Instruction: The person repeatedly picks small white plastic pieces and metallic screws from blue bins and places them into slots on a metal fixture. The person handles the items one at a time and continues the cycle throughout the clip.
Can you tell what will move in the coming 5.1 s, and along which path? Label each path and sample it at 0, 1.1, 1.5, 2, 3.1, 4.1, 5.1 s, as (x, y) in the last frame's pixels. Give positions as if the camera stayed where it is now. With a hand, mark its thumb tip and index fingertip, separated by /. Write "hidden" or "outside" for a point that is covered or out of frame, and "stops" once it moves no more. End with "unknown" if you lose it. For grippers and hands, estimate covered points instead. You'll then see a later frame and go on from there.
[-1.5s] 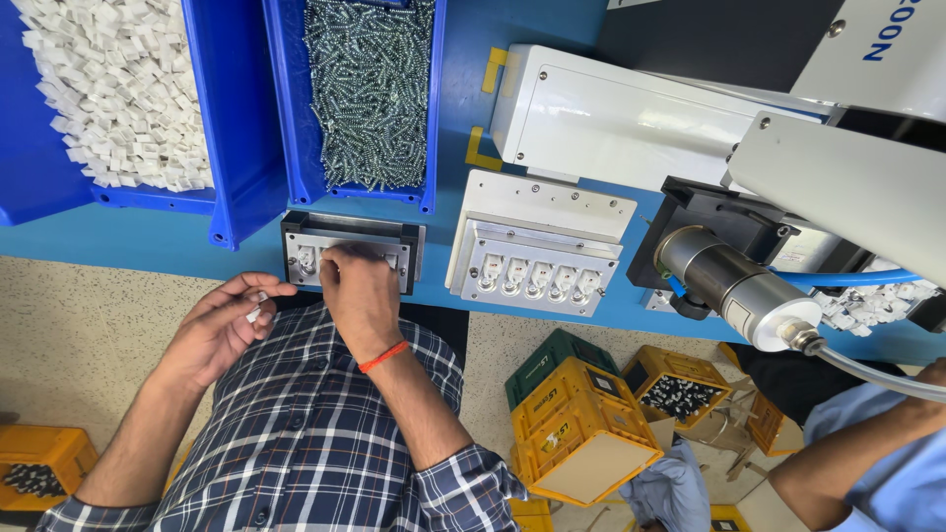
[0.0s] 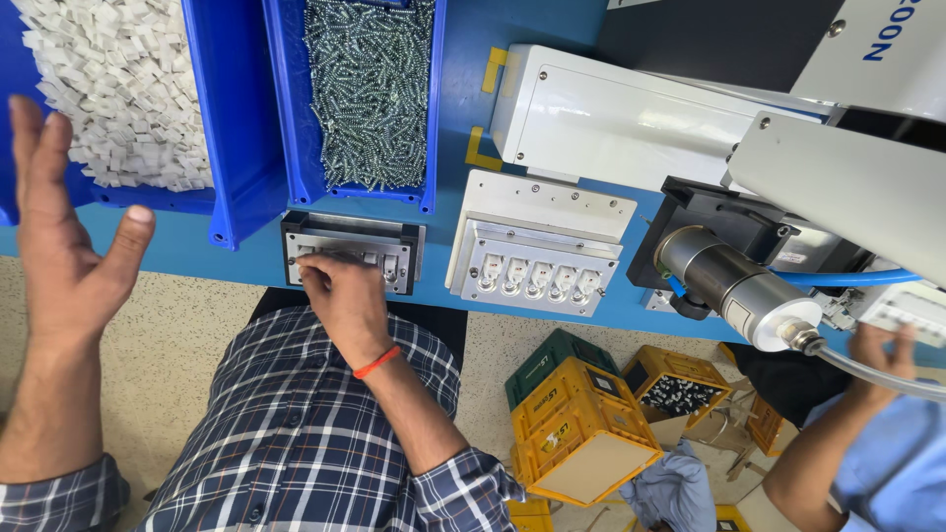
five-slot metal fixture plate: (347, 262) (347, 262) (347, 262) (347, 262) (346, 264) (670, 305) hidden
five-slot metal fixture plate: (538, 276) (538, 276) (538, 276) (538, 276) (538, 276) (540, 278) (351, 267)
five-slot metal fixture plate: hidden (828, 263) (828, 263) (828, 263) (828, 263) (828, 263) (662, 338)
bunch of white plastic housings: (355, 263) (344, 267) (282, 266) hidden hidden hidden hidden
left hand: (140, 212)/(79, 147) (302, 279)/(299, 252) (294, 284)/(287, 259) (365, 281)/(362, 256) (260, 265)/(249, 241) (527, 291)/(559, 242) (348, 300)/(361, 238)
right hand: (304, 268)/(300, 257) (351, 281)/(361, 259) (356, 277)/(363, 261) (395, 277)/(391, 264) (261, 278)/(245, 244) (664, 313)/(684, 295) (644, 352)/(687, 309)

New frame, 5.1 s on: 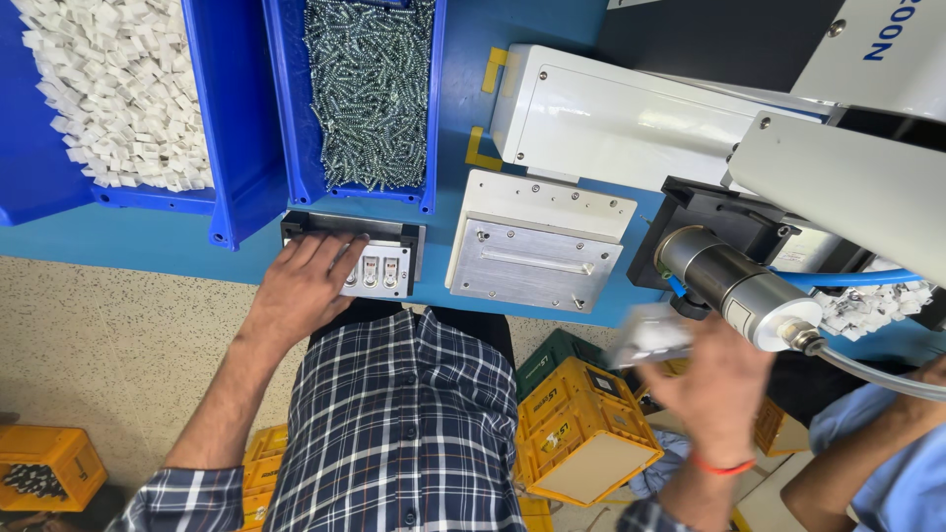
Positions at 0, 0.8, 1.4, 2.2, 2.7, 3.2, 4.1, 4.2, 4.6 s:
five-slot metal fixture plate: (658, 335) (543, 275) stops
bunch of metallic screws: hidden hidden hidden hidden (347, 153) (339, 273) (289, 300) (282, 300) (281, 305)
left hand: (345, 299)/(357, 237) (395, 323)/(394, 292) (375, 317)/(373, 293) (391, 144)/(394, 131) (337, 152)/(352, 123) (337, 263)/(359, 275) (286, 296)/(303, 283) (283, 299)/(299, 283) (287, 309)/(302, 291)
right hand: (641, 349)/(683, 306) (528, 324)/(568, 253) (761, 194)/(778, 189) (595, 337)/(607, 326) (531, 350)/(534, 341) (402, 360)/(416, 334) (390, 286)/(392, 276) (391, 282)/(394, 273) (380, 280)/(383, 266)

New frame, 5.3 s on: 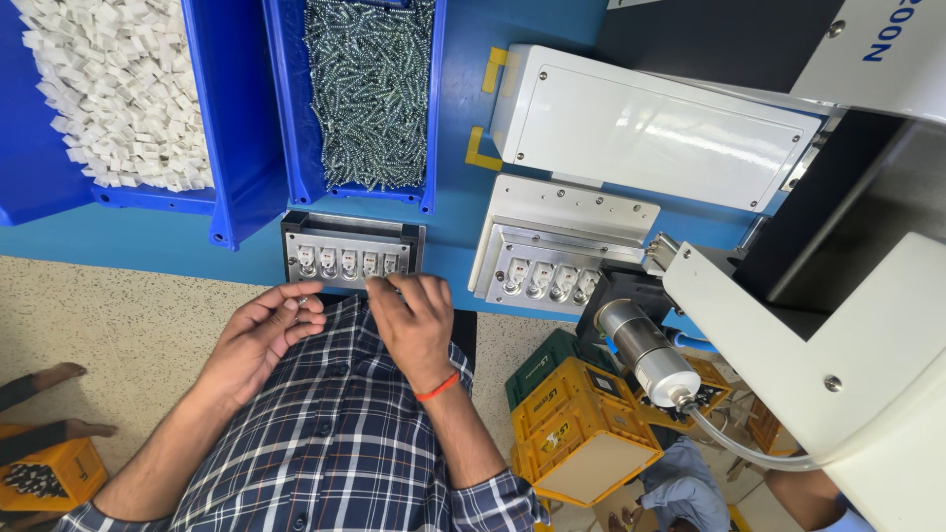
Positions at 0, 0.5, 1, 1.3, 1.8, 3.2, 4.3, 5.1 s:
bunch of metallic screws: (297, 303) (300, 312) (300, 316) (300, 312) (288, 302) (290, 306) (276, 311) (267, 321)
left hand: (290, 302)/(318, 289) (294, 315)/(315, 304) (305, 312)/(317, 308) (299, 311)/(308, 308) (283, 304)/(303, 299) (291, 305)/(309, 308) (275, 321)/(287, 300) (257, 322)/(265, 309)
right hand: (368, 292)/(372, 281) (330, 312)/(333, 293) (314, 322)/(317, 310) (319, 310)/(324, 301) (345, 281)/(350, 273) (335, 293)/(332, 276) (318, 290)/(313, 271) (279, 329)/(287, 319)

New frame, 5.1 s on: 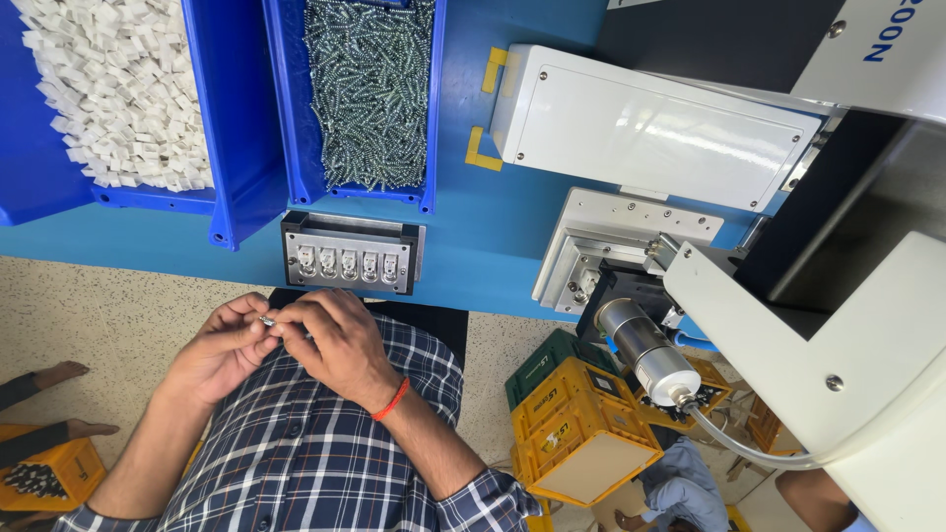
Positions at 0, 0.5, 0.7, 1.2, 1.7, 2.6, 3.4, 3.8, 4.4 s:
bunch of small white plastic pieces: hidden hidden hidden hidden hidden (80, 166) (281, 322) (277, 323) (290, 313)
left hand: (256, 322)/(264, 309) (253, 311)/(264, 306) (244, 313)/(249, 304) (264, 318)/(257, 298) (215, 119)/(175, 66) (69, 172)/(103, 218) (283, 314)/(307, 311) (279, 307)/(299, 316) (279, 305)/(303, 325)
right hand: (278, 329)/(285, 319) (313, 290)/(314, 281) (310, 281)/(309, 275) (308, 291)/(310, 280) (360, 335)/(369, 325) (320, 358)/(330, 329) (387, 281)/(386, 269) (388, 273)/(388, 261) (389, 274)/(387, 261)

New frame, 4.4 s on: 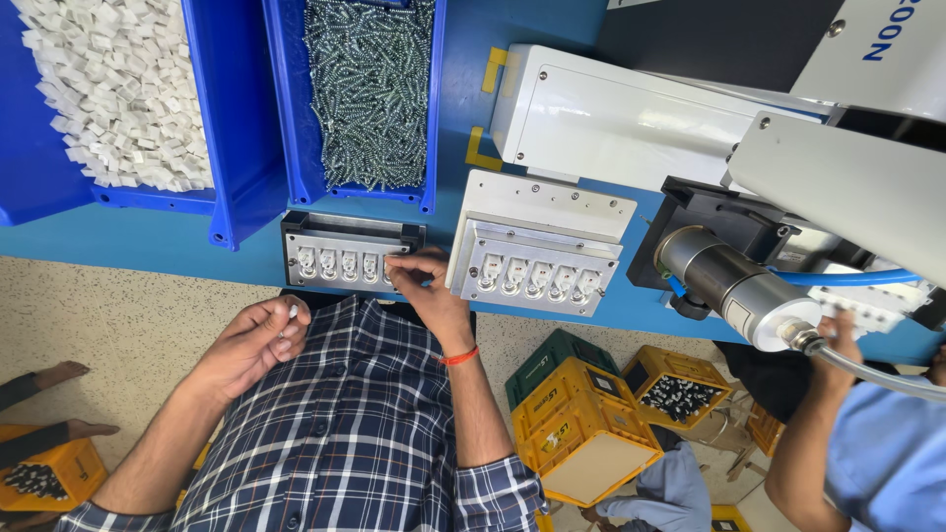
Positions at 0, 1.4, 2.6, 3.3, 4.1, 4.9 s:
bunch of small white plastic pieces: (291, 312) (288, 318) (286, 306) (277, 304) (266, 298) (258, 296)
left hand: (280, 304)/(304, 324) (288, 304)/(307, 303) (287, 298)/(312, 284) (277, 305)/(291, 296) (261, 283)/(281, 279) (250, 293)/(268, 279)
right hand: (390, 273)/(388, 261) (369, 267)/(367, 259) (353, 273)/(348, 262) (342, 264)/(337, 257) (331, 276)/(328, 260) (324, 260)/(323, 254)

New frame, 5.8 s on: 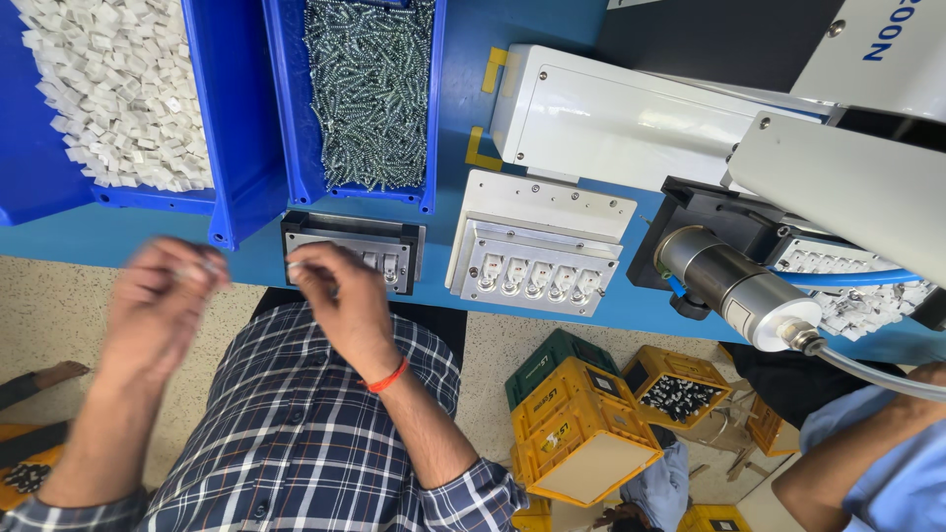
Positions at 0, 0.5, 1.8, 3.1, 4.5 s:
left hand: (204, 270)/(198, 272) (135, 233)/(121, 233) (303, 279)/(291, 246) (256, 267)/(281, 279) (94, 237)/(119, 236)
right hand: (293, 276)/(290, 263) (303, 265)/(300, 257) (303, 257)/(304, 255) (392, 273)/(387, 256) (332, 274)/(322, 237)

